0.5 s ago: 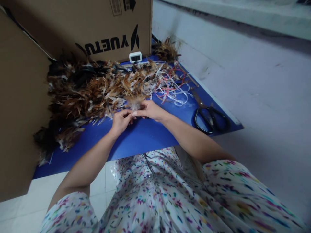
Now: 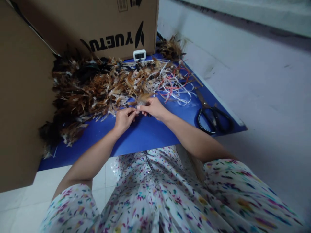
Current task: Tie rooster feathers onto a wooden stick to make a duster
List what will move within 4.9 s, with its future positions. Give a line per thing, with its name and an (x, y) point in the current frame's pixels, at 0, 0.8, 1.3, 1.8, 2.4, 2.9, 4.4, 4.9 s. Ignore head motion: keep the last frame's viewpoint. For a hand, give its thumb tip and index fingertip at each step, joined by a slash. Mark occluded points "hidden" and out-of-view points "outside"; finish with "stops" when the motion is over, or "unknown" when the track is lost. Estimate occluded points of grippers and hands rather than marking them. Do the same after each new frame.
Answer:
small bunch of tan feathers: (142, 101) (144, 101) (123, 89) (122, 90) (132, 93) (135, 95) (137, 95) (120, 88)
thin brown feather: hidden hidden (150, 113) (145, 112) (145, 100) (144, 96) (146, 94) hidden
left hand: (138, 111)/(138, 114) (140, 110)/(138, 114) (127, 98)/(125, 104) (126, 98)/(125, 104) (133, 104)/(131, 110) (137, 106)/(134, 113) (138, 109)/(136, 112) (126, 98)/(124, 104)
right hand: (136, 108)/(139, 109) (134, 109)/(137, 109) (150, 108)/(153, 107) (151, 113)/(150, 116) (140, 103)/(142, 98) (137, 105)/(141, 102) (138, 105)/(141, 102) (142, 105)/(139, 103)

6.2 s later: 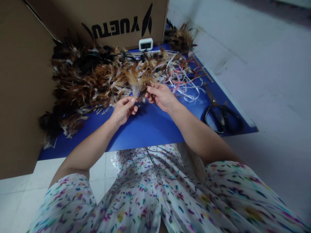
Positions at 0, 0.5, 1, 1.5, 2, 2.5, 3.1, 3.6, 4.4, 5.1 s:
small bunch of tan feathers: (135, 84) (136, 85) (135, 84) (140, 87) (142, 88) (141, 90) (138, 86) (128, 82) (136, 85) (135, 84)
right hand: (143, 87)/(150, 91) (136, 100)/(142, 99) (145, 93)/(149, 93) (143, 90)/(149, 92) (138, 98)/(142, 98) (137, 98)/(142, 99) (140, 98)/(143, 97) (150, 108)/(149, 110) (147, 106)/(143, 103) (146, 92)/(149, 90)

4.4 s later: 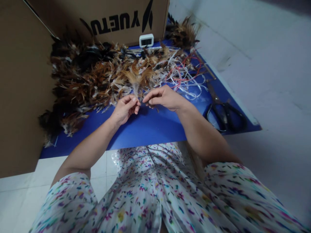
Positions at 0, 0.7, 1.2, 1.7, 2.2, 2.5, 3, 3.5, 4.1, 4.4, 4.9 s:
small bunch of tan feathers: (136, 83) (135, 82) (140, 84) (141, 85) (141, 85) (140, 86) (142, 88) (140, 85) (147, 91) stops
left hand: (139, 99)/(136, 103) (139, 99)/(136, 103) (141, 101)/(138, 105) (141, 102)/(139, 106) (141, 102)/(139, 106) (142, 102)/(139, 106) (143, 105)/(141, 108) (141, 99)/(138, 103) (141, 103)/(140, 105) (144, 102)/(141, 107) (144, 105)/(143, 108)
right hand: (148, 104)/(143, 101) (146, 90)/(149, 87) (142, 96)/(149, 92) (143, 98)/(148, 94) (142, 97)/(148, 94) (142, 99)/(148, 95) (143, 101)/(148, 95) (139, 100)/(144, 97) (137, 100)/(143, 102) (139, 100)/(145, 102) (139, 103)/(145, 104)

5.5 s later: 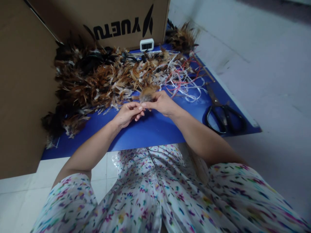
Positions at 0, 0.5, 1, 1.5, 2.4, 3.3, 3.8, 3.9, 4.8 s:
small bunch of tan feathers: (148, 95) (130, 82) (123, 81) (123, 81) (127, 83) (127, 84) (139, 90) (139, 90) (133, 85)
slender reddish-brown feather: hidden hidden hidden hidden (153, 73) (144, 83) (152, 106) stops
left hand: (145, 108)/(143, 110) (134, 96)/(132, 99) (128, 90)/(127, 96) (128, 91)/(127, 96) (131, 92)/(130, 97) (132, 95)/(131, 99) (140, 100)/(137, 103) (140, 99)/(137, 103) (137, 97)/(135, 101)
right hand: (140, 106)/(144, 106) (144, 96)/(144, 95) unknown

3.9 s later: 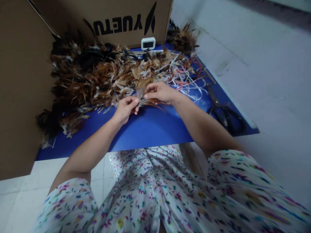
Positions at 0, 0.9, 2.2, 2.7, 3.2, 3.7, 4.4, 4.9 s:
small bunch of tan feathers: (141, 89) (136, 83) (131, 78) (121, 76) (118, 75) (119, 76) (125, 77) (132, 81)
long black feather: (136, 105) (136, 105) (136, 105) (136, 105) (136, 105) (136, 105) (148, 92) (149, 93)
left hand: (143, 99)/(139, 102) (139, 96)/(137, 100) (135, 92)/(132, 97) (127, 86)/(125, 93) (125, 85)/(123, 92) (126, 86)/(124, 93) (130, 87)/(127, 94) (136, 91)/(132, 97)
right hand: (142, 99)/(145, 95) (146, 103)/(148, 101) (149, 96)/(152, 92) (151, 107)/(152, 106) (140, 111)/(135, 107) (135, 109)/(135, 105) (145, 88)/(150, 89) (145, 87)/(150, 90)

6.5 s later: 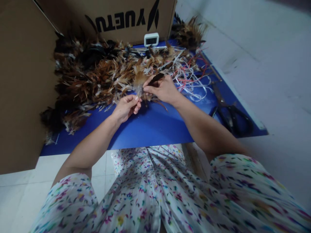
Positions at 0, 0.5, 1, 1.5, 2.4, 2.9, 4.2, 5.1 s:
small bunch of tan feathers: (139, 83) (141, 84) (128, 75) (122, 73) (128, 75) (139, 84) (147, 94) (147, 93)
long black feather: (155, 80) (153, 85) (137, 62) (131, 59) (137, 61) hidden hidden hidden
brown feather with grey fluff: (140, 97) (140, 97) (140, 97) (141, 98) (147, 88) (147, 83) (150, 91) (154, 85)
left hand: (143, 96)/(140, 101) (145, 98)/(141, 103) (135, 88)/(132, 94) (132, 85)/(129, 92) (134, 86)/(131, 94) (137, 92)/(134, 98) (140, 102)/(141, 105) (137, 96)/(137, 101)
right hand: (141, 88)/(144, 88) (142, 93)/(143, 91) (142, 96)/(145, 96) (148, 103)/(146, 105) (140, 91)/(148, 90) (138, 90)/(142, 89) (141, 98)/(141, 98) (145, 82)/(147, 84)

